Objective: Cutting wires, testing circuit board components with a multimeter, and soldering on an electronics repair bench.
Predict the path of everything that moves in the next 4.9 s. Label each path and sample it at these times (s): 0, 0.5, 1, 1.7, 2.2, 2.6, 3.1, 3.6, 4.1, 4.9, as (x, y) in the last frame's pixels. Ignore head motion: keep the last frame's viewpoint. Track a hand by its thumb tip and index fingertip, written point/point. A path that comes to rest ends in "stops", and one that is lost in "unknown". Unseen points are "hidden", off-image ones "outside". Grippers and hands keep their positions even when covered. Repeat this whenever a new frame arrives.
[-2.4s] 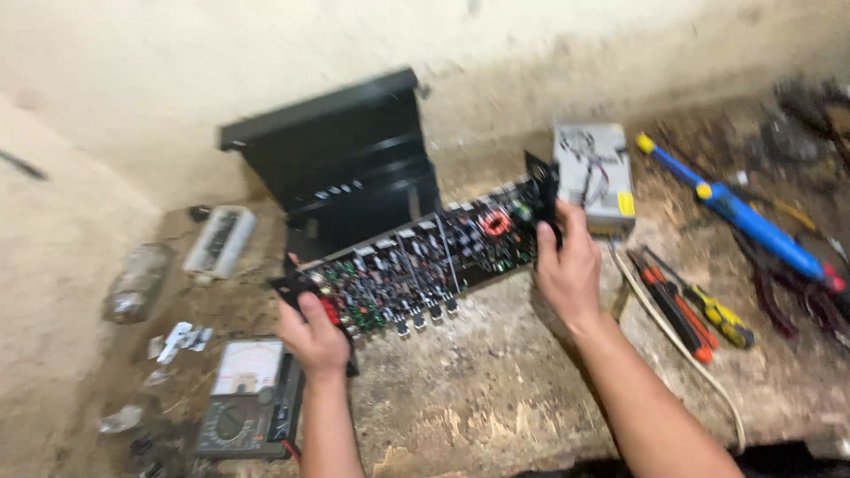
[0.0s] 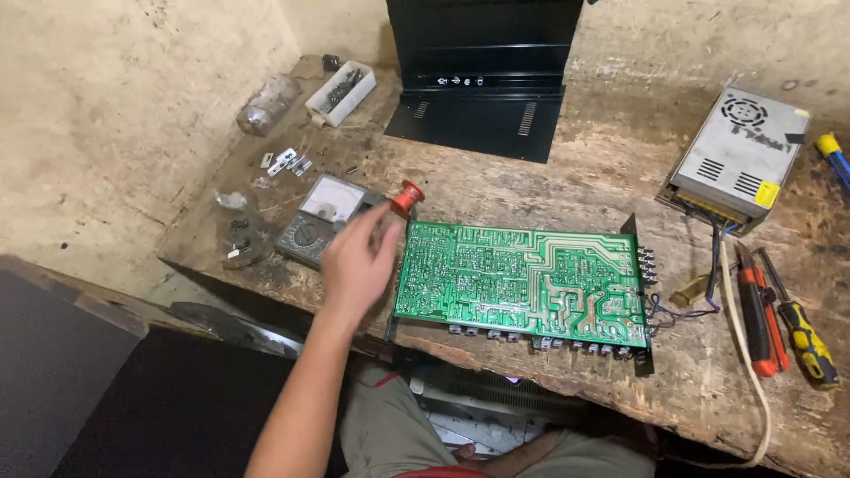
orange and yellow solder spool: (406, 198) (404, 176) (552, 325) (557, 324) (554, 286) (557, 281) (556, 287) (557, 290) (563, 291) (564, 291)
soldering iron: hidden outside (662, 284) (750, 413) (693, 395) (678, 381) (669, 377) stops
left hand: (401, 231)/(391, 212) (403, 168)/(387, 157) (543, 315)/(556, 293) (582, 336)/(566, 310) (576, 293)/(562, 273) (577, 288)/(565, 268) (576, 294)/(563, 271) (573, 297)/(565, 274) stops

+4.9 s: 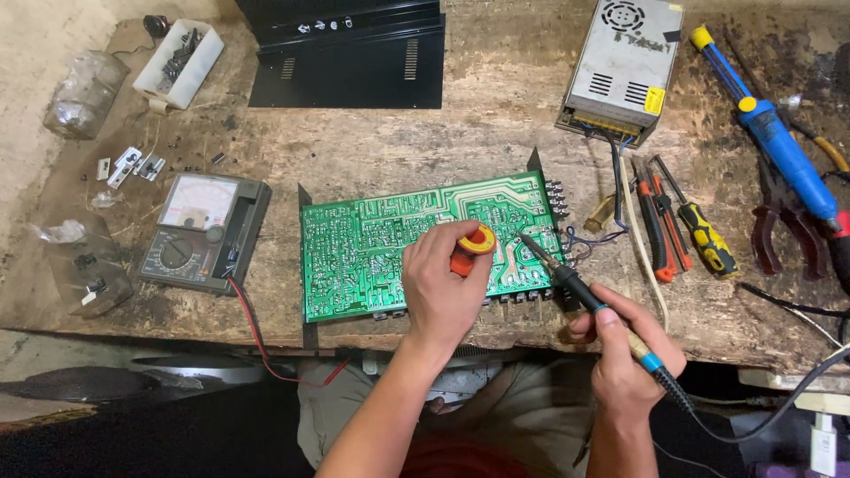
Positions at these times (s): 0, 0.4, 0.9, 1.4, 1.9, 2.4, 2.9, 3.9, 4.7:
orange and yellow solder spool: (473, 247) (473, 248) (477, 248) (476, 247) (477, 248) (482, 246) (439, 245) (168, 226) (163, 223)
soldering iron: (591, 304) (589, 307) (584, 310) (586, 310) (581, 310) (578, 308) (622, 315) outside hidden
left hand: (489, 249)/(476, 227) (488, 251)/(476, 229) (489, 246)/(481, 230) (489, 246)/(479, 228) (489, 246)/(481, 230) (491, 245)/(486, 229) (457, 242)/(443, 227) (196, 218)/(108, 209) (188, 231)/(84, 235)
right hand: (605, 309)/(602, 285) (601, 312)/(597, 289) (593, 314)/(590, 290) (597, 315)/(594, 290) (593, 315)/(588, 292) (590, 315)/(585, 293) (642, 331)/(646, 304) outside (596, 263)/(594, 249)

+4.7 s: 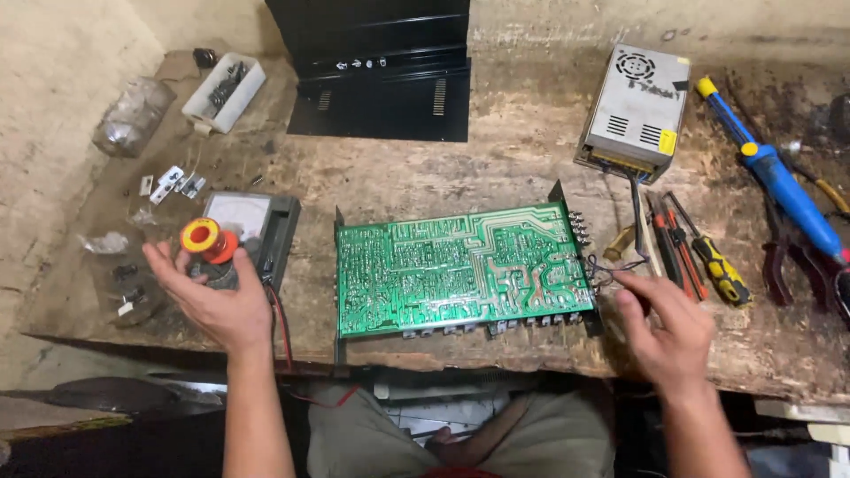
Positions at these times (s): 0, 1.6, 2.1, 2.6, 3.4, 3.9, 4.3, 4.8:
soldering iron: hidden hidden hidden hidden hidden (630, 394) (583, 416) (522, 413)
blue desoldering pump: (766, 166) (766, 166) (766, 166) (766, 166) (468, 333) (326, 413) outside (409, 465)
left hand: (235, 249)/(147, 248) (330, 313)/(326, 291) (334, 312)/(329, 291) (331, 313)/(325, 292) (349, 374)/(307, 349) (479, 419)/(461, 411) outside/(483, 466) (522, 468)/(517, 449)

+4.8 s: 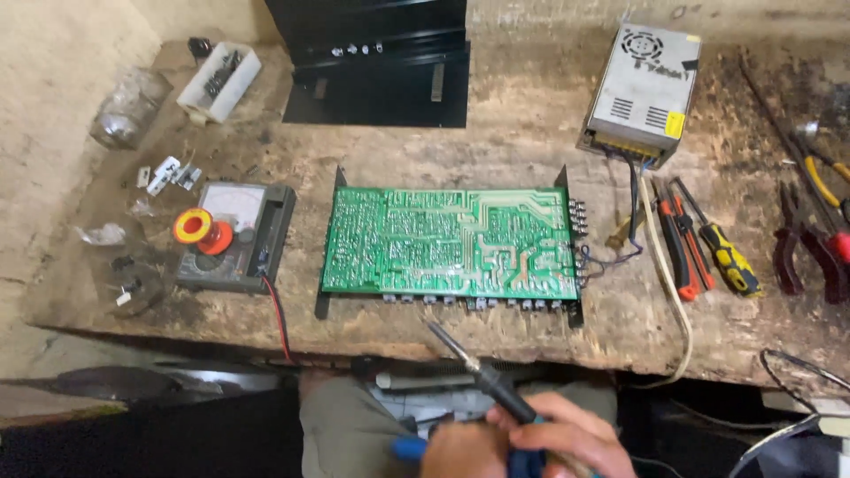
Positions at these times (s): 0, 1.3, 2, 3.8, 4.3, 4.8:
amplifier circuit board: (449, 243) (472, 145) (448, 192) (460, 210) stops
orange and yellow solder spool: (202, 231) (202, 231) (202, 231) (190, 237) (155, 220) (163, 228)
soldering iron: (511, 401) (704, 56) (727, 83) hidden hidden hidden
blue desoldering pump: (412, 451) (278, 93) (322, 111) hidden hidden hidden
red multimeter probe with lead: (282, 323) (282, 323) (282, 323) (282, 323) (282, 323) (283, 341)
left hand: (519, 457)/(515, 437) (322, 134)/(306, 140) (343, 149)/(322, 160) (223, 242)/(150, 214) (170, 226)/(138, 216) (297, 381)/(278, 371)
right hand: (561, 474)/(519, 437) (648, 102)/(688, 49) (709, 81)/(716, 39) unknown

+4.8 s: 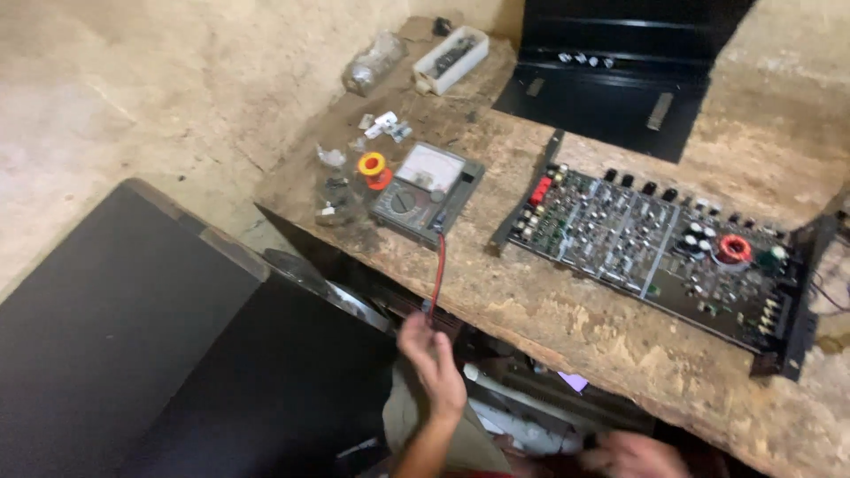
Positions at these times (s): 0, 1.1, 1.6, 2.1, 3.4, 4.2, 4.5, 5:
red multimeter probe with lead: (436, 295) (543, 383) (581, 335) (635, 267) (688, 283) (698, 281) (696, 282) (694, 274)
black multimeter probe with lead: hidden (608, 445) outside outside (786, 281) (785, 277) (781, 281) (785, 273)
left hand: (440, 332)/(423, 317) (453, 363)/(500, 314) unknown
right hand: (587, 458)/(576, 428) (587, 441)/(574, 447) outside outside/(825, 268) (758, 266)/(758, 271) (745, 277)/(743, 279) (747, 270)/(743, 275) (753, 270)/(755, 272)

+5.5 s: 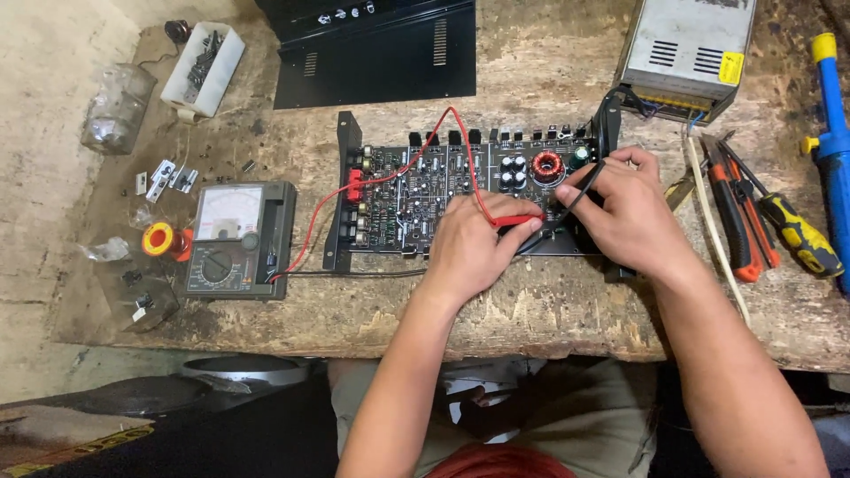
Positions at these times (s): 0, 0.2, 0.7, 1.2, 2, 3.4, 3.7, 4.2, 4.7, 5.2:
red multimeter probe with lead: (515, 220) (514, 221) (518, 220) (518, 222) (533, 254) (533, 257) (531, 259) (524, 246) stops
black multimeter probe with lead: (586, 183) (587, 183) (596, 182) (596, 183) (593, 188) (597, 189) (597, 192) (598, 191) (598, 188) (618, 196)
left hand: (535, 226)/(539, 217) (535, 225)/(538, 215) (537, 227)/(542, 212) (540, 229)/(545, 217) (548, 239)/(552, 230) (550, 248)/(551, 225) (549, 248)/(551, 227) (541, 239)/(546, 227) stops
right hand: (559, 189)/(563, 190) (559, 191)/(563, 192) (564, 185)/(566, 188) (567, 189)/(568, 183) (561, 193)/(567, 192) (567, 197)/(570, 195) (565, 197)/(566, 195) (567, 192)/(573, 193) (568, 192)/(570, 195) (585, 185)/(590, 185)

